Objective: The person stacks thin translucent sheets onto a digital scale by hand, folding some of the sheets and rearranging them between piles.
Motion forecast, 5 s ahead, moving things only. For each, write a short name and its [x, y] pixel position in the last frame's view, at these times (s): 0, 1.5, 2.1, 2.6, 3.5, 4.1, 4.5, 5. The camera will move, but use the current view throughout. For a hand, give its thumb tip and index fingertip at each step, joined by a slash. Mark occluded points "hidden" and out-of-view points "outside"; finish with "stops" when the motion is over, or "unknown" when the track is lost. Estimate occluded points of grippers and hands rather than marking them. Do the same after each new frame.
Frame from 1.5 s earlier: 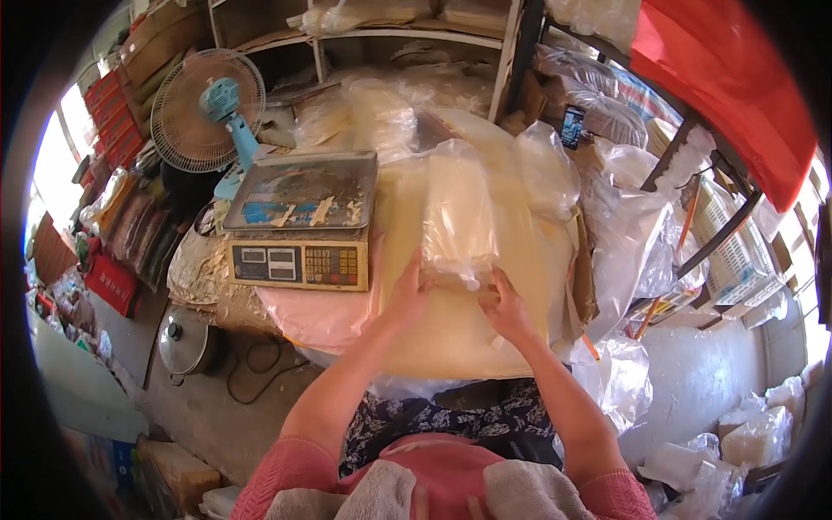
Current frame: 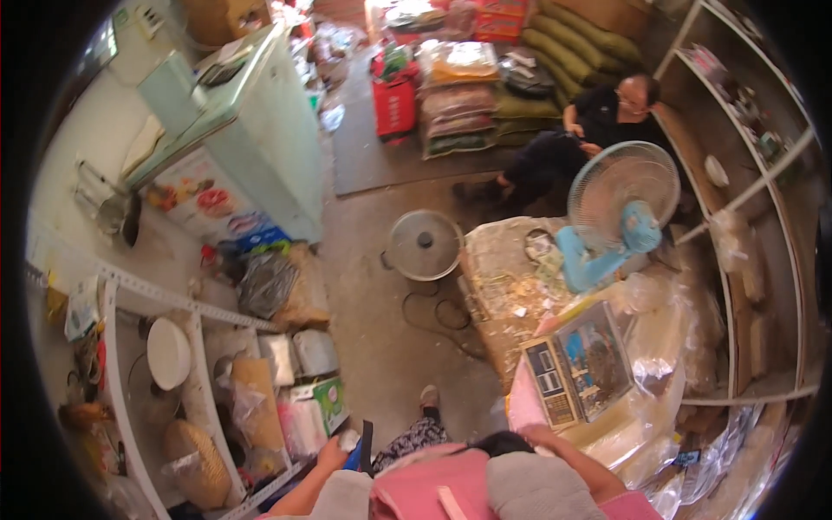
white paper receipt pad: hidden hidden outside [660, 9] outside outside stops
left hand: [345, 451]/[341, 441] outside [546, 2]/outside [598, 49]/[607, 51] [643, 34]/[651, 40] [606, 17]/[619, 23] stops
right hand: [517, 437]/[522, 438] [420, 240]/[417, 243] [589, 58]/[589, 63] [681, 41]/[682, 46] [633, 38]/[632, 41] [586, 27]/[583, 29] stops

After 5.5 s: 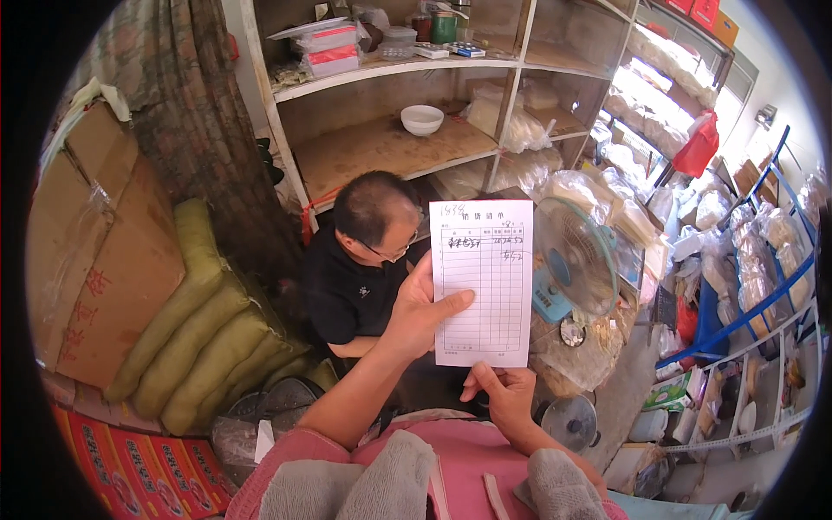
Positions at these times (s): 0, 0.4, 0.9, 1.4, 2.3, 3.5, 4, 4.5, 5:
white paper receipt pad: [482, 283] [503, 305] [527, 329] [541, 358] [488, 389] [483, 383] [482, 386] [489, 386] [346, 166]
left hand: [471, 293]/[465, 249] [486, 314]/[484, 273] [514, 338]/[517, 305] [527, 363]/[533, 331] [484, 395]/[498, 381] [480, 392]/[492, 379] [479, 395]/[492, 381] [482, 397]/[492, 379] [386, 254]/[374, 211]
right hand: [477, 366]/[470, 372] [487, 384]/[479, 387] [504, 408]/[500, 409] [514, 425]/[507, 426] [514, 381]/[509, 367] [506, 377]/[501, 364] [507, 379]/[502, 366] [513, 377]/[515, 382] [507, 330]/[500, 327]

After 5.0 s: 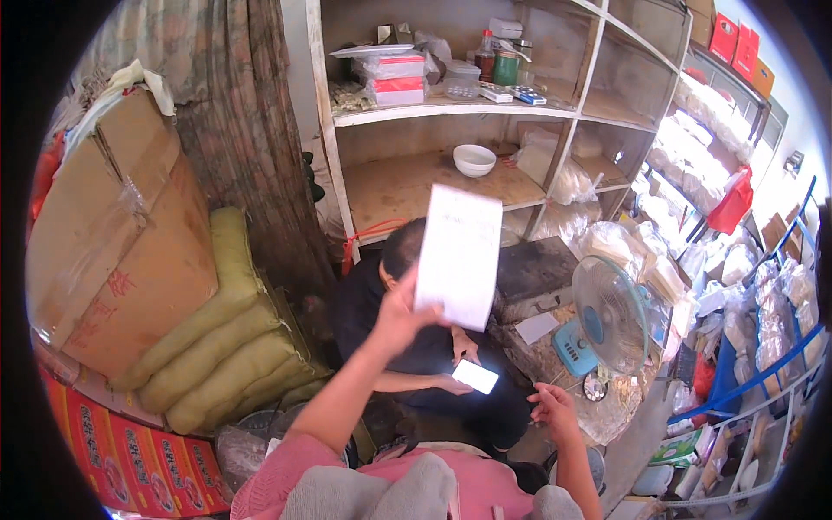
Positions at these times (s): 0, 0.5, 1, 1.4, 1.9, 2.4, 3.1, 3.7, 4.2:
white paper receipt pad: [459, 256] [494, 316] [485, 408] [480, 407] [480, 408] [482, 404] [380, 119] [355, 92] [351, 87]
left hand: [444, 313]/[435, 265] [454, 342]/[469, 306] [455, 416]/[472, 400] [451, 412]/[468, 399] [451, 411]/[468, 398] [453, 407]/[471, 394] [375, 170]/[370, 137] [362, 113]/[357, 104] [343, 96]/[359, 104]
right hand: [544, 391]/[537, 386] [556, 364]/[534, 358] [512, 383]/[512, 386] [504, 386]/[507, 388] [505, 386]/[508, 389] [509, 385]/[511, 389] [524, 364]/[514, 361] [556, 430]/[550, 425] [540, 505]/[539, 506]

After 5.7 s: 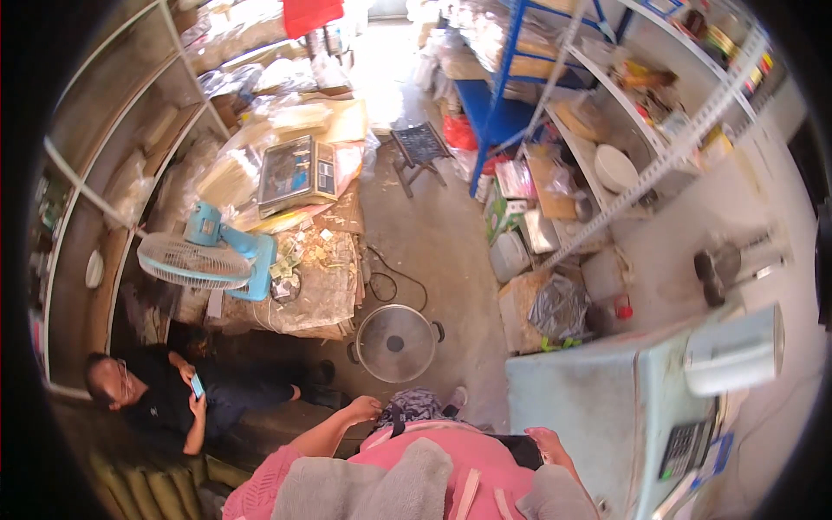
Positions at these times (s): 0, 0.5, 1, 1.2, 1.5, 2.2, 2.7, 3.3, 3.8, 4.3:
left hand: [380, 415]/[379, 414] [412, 325]/[412, 325] [389, 203]/[384, 204] [401, 221]/[399, 221] [401, 198]/[396, 204] [374, 145]/[374, 154] [397, 113]/[400, 116] [389, 145]/[392, 148] [397, 153]/[399, 155] [389, 146]/[390, 151]
right hand: [528, 430]/[523, 436] [586, 68]/[581, 36] outside outside outside [396, 112]/[399, 112] [396, 106]/[395, 108] [384, 109]/[379, 101] [385, 120]/[376, 113] [367, 87]/[367, 89]

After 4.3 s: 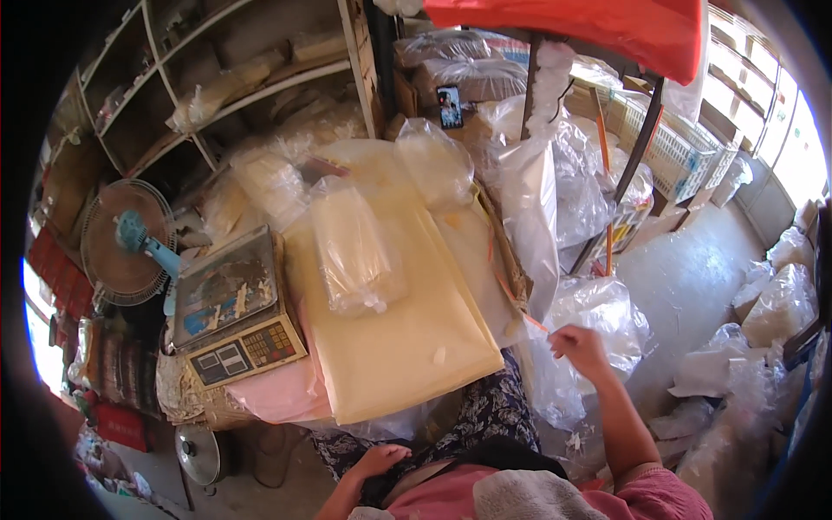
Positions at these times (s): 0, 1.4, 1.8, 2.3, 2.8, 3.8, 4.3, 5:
clear plastic bag: [530, 221] [527, 241] [384, 368] [338, 430] [338, 442] [340, 423] [385, 377] [356, 365]
left hand: [406, 452]/[409, 450] [431, 417]/[441, 400] [335, 376]/[337, 361] [301, 430]/[300, 397] [317, 451]/[311, 411] [375, 415]/[371, 422] [330, 395]/[318, 371] [354, 404]/[357, 379]
right hand: [554, 341]/[553, 341] [508, 308]/[512, 307] [464, 435]/[467, 427] [467, 436]/[473, 444] [450, 447]/[459, 438] [377, 426]/[386, 416] [456, 305]/[445, 297] [407, 417]/[423, 403]

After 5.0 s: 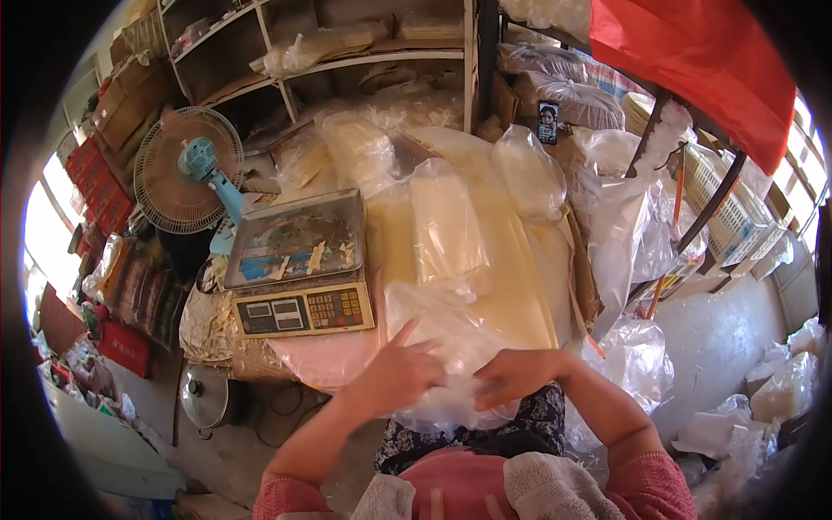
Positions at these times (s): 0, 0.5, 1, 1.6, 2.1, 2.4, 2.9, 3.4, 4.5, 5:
plastic-wrapped bundle of pale sheets: [447, 227] [456, 231] [482, 265] [476, 252] [477, 281] [490, 340] [450, 253] stops
clear plastic bag: [446, 348] [476, 280] [513, 277] [484, 249] [485, 284] [493, 330] [453, 253] [445, 262] [452, 273] [459, 280]
left hand: [437, 386]/[445, 362] [428, 273]/[426, 276] [437, 305]/[447, 309] [431, 280]/[428, 291] [447, 294]/[443, 282] [442, 236]/[438, 215] [430, 308]/[432, 304] [460, 351]/[466, 338] [404, 339]/[402, 334] [456, 353]/[457, 336]
right hand: [485, 407]/[495, 396] [499, 265]/[497, 268] [536, 259]/[523, 260] [524, 277]/[514, 268] [509, 282]/[502, 278] [539, 240]/[528, 237] [490, 362]/[490, 349] [453, 353]/[438, 348] [506, 341]/[505, 340] [464, 358]/[462, 350]

